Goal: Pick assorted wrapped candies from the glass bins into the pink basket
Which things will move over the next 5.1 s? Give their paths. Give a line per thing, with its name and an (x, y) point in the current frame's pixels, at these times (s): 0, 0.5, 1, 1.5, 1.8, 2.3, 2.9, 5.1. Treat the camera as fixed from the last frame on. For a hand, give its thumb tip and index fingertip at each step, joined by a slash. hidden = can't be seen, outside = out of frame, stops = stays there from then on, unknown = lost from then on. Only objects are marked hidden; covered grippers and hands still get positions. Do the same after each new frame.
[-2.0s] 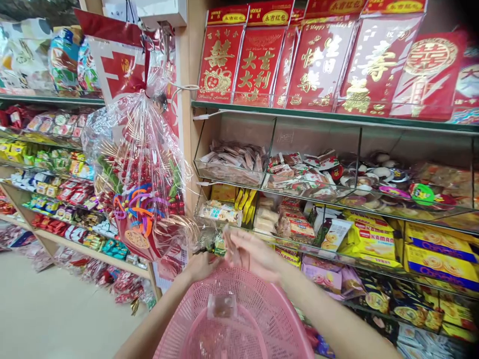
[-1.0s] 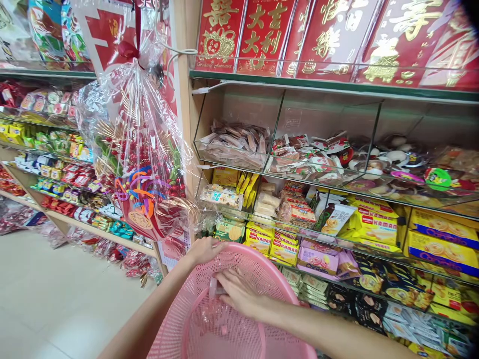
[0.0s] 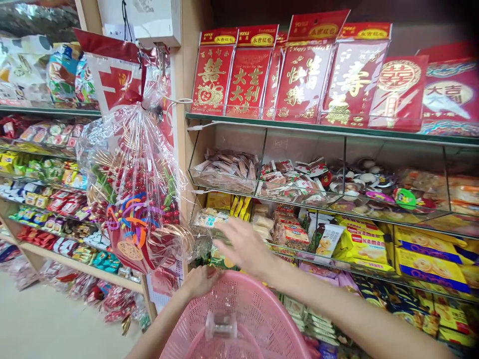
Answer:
pink plastic basket: (238, 323) (232, 312) (230, 318) (232, 351) (234, 355) (233, 342) (235, 323) (226, 357)
clear-wrapped brown candy: hidden hidden (233, 155) (225, 289) (223, 315) (221, 319) (221, 319) hidden
clear-wrapped brown candy: hidden hidden hidden hidden hidden hidden (224, 163) (217, 335)
right hand: (216, 241)/(213, 228) (230, 156)/(233, 155) (236, 154)/(236, 148) (234, 289)/(224, 275) (234, 314)/(224, 305) (223, 305)/(215, 291) (226, 164)/(226, 162) outside/(226, 341)

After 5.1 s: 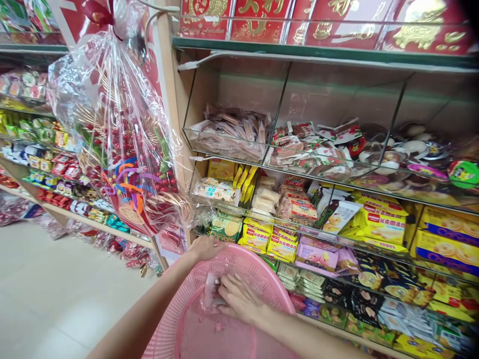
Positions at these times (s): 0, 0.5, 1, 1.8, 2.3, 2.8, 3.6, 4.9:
pink plastic basket: (221, 309) (227, 290) (227, 289) (228, 288) (222, 312) (223, 316) (229, 280) (223, 301)
clear-wrapped brown candy: hidden hidden hidden hidden (223, 186) (213, 288) (216, 279) (216, 279)
right hand: (220, 310)/(222, 296) (216, 309)/(220, 289) (216, 161)/(218, 160) (245, 125)/(245, 115) (230, 202)/(221, 186) (225, 295)/(214, 284) (200, 222)/(200, 207) (232, 115)/(235, 113)

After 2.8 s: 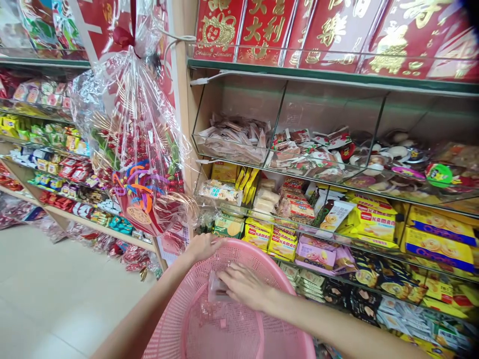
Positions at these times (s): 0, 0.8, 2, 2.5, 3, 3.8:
pink plastic basket: (228, 309) (233, 275) (228, 294) (230, 312) (212, 313) (216, 293)
clear-wrapped brown candy: hidden hidden (232, 114) (223, 279) (206, 285) (210, 283)
left hand: (225, 239)/(218, 244) (220, 236)/(214, 244) (218, 236)/(210, 246) (227, 238)/(219, 246) (214, 244)/(206, 248) (223, 245)/(215, 250)
right hand: (230, 289)/(220, 279) (210, 216)/(209, 203) (238, 124)/(241, 122) (230, 279)/(232, 277) (213, 279)/(213, 268) (229, 266)/(226, 267)

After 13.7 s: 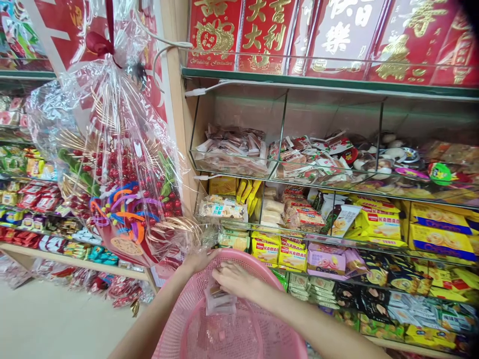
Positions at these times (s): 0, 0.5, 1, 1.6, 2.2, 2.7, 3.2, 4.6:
pink plastic basket: (230, 313) (233, 295) (233, 291) (233, 286) (231, 301) (229, 315) (229, 311) (232, 282)
clear-wrapped brown candy: hidden hidden hidden (237, 152) (248, 121) (219, 278) (217, 281) (221, 277)
right hand: (222, 282)/(218, 278) (215, 279)/(216, 266) (234, 155)/(234, 141) (238, 160)/(234, 154) (246, 132)/(241, 129) (220, 285)/(218, 279) (218, 280)/(216, 271) (223, 144)/(226, 142)

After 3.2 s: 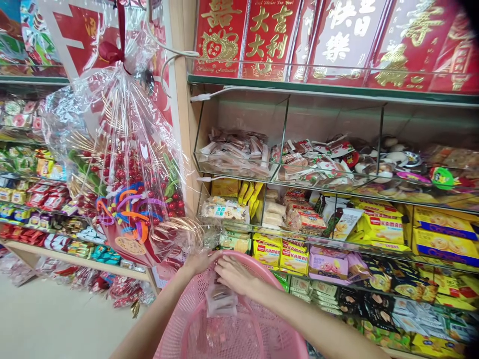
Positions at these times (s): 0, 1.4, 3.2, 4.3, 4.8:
pink plastic basket: (230, 313) (233, 284) (234, 293) hidden (230, 312)
clear-wrapped brown candy: hidden hidden (232, 128) (226, 268) (220, 279)
right hand: (219, 281)/(218, 273) (226, 146)/(229, 145) (230, 129)/(235, 133) (225, 275)/(229, 272) (218, 284)/(219, 272)

